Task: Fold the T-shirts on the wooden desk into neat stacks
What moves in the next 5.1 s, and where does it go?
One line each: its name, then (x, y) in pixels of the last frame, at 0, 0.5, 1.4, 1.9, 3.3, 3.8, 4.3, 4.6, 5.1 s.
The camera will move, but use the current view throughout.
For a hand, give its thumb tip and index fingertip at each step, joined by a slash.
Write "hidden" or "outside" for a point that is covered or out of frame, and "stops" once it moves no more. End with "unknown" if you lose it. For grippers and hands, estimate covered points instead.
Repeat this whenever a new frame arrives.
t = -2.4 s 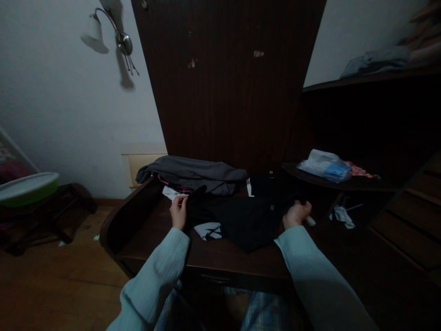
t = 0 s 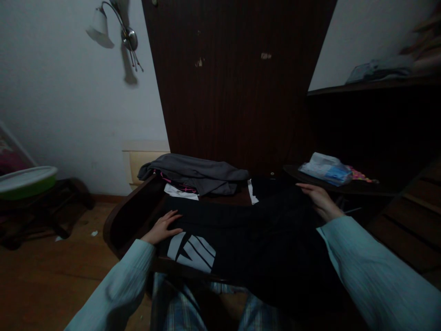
black T-shirt with grey logo: (245, 241) (234, 221) (232, 220) (232, 218) (227, 208) (229, 224) (226, 242) (223, 240) (216, 210)
left hand: (182, 230)/(182, 217) (187, 219)/(186, 212) (186, 218)/(184, 218) (181, 216)/(180, 218) (156, 192)/(155, 191) (178, 239)/(171, 214) (168, 267)/(171, 262) (169, 264)/(171, 257) (152, 208)/(152, 202)
right hand: (297, 188)/(295, 184) (274, 207)/(273, 206) (271, 210)/(271, 210) (280, 203)/(282, 201) (302, 182)/(302, 183) (281, 230)/(280, 215) (284, 241)/(282, 231) (277, 238)/(272, 224) (271, 182)/(271, 168)

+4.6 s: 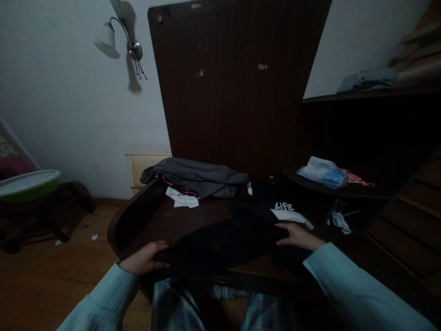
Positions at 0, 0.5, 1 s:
black T-shirt with grey logo: (224, 245) (217, 214) (195, 165)
black T-shirt with yellow and white print: (271, 193) (267, 194) (263, 194)
left hand: (171, 267)/(173, 261) (155, 211)/(155, 205) (184, 206)/(181, 193)
right hand: (277, 242)/(272, 228) (269, 186)/(269, 173) (260, 196)/(264, 184)

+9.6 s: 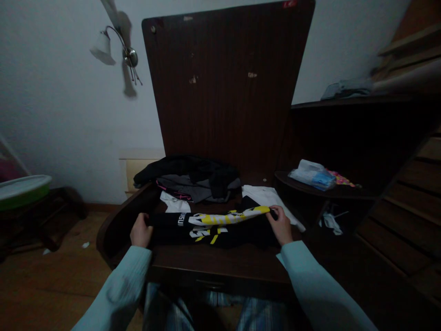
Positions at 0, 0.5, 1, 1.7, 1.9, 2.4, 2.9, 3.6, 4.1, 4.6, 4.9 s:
black T-shirt with yellow and white print: (214, 227) (214, 229) (196, 191) (189, 178) stops
white T-shirt: (267, 199) (267, 199) (267, 199) (267, 199) (267, 202) (257, 212) (240, 228) (240, 240) (260, 222) (249, 224) (232, 226)
left hand: (149, 223)/(150, 216) (171, 233)/(171, 225) (137, 186)/(135, 181) (188, 213)/(188, 200) (187, 213)/(189, 203) (199, 220)/(203, 213) (201, 216)/(201, 205) (222, 218)/(223, 216) (225, 222)/(226, 224) (180, 206)/(185, 205) (177, 208)/(179, 206)
right hand: (267, 213)/(269, 209) (253, 231)/(248, 224) (240, 187)/(237, 183) (254, 205)/(257, 208) (270, 200)/(268, 204) unknown

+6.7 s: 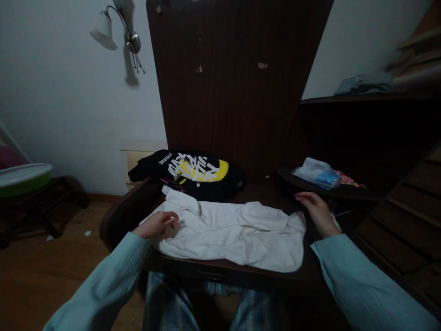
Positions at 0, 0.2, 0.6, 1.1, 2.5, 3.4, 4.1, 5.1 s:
white T-shirt: (227, 234) (226, 235) (225, 234) (226, 233) (225, 236) (189, 166) (192, 170) (192, 170)
left hand: (179, 222)/(180, 224) (179, 221)/(179, 220) (172, 216)/(175, 212) (164, 213)/(166, 216) (161, 241)/(165, 234) (158, 177)/(152, 164) (206, 217)/(210, 218) unknown
right hand: (297, 199)/(298, 196) (271, 218)/(272, 220) (278, 226)/(272, 214) (290, 215)/(287, 216) (288, 230)/(283, 223) (230, 182)/(229, 178) (275, 201)/(273, 199) unknown

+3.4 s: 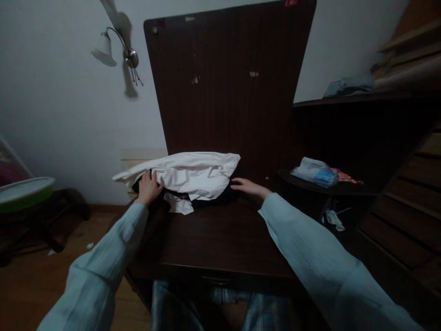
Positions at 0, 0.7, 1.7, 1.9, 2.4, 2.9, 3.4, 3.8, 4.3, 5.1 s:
left hand: (160, 184)/(153, 172) (209, 221)/(213, 222) unknown
right hand: (230, 186)/(229, 182) (276, 202)/(274, 200) unknown

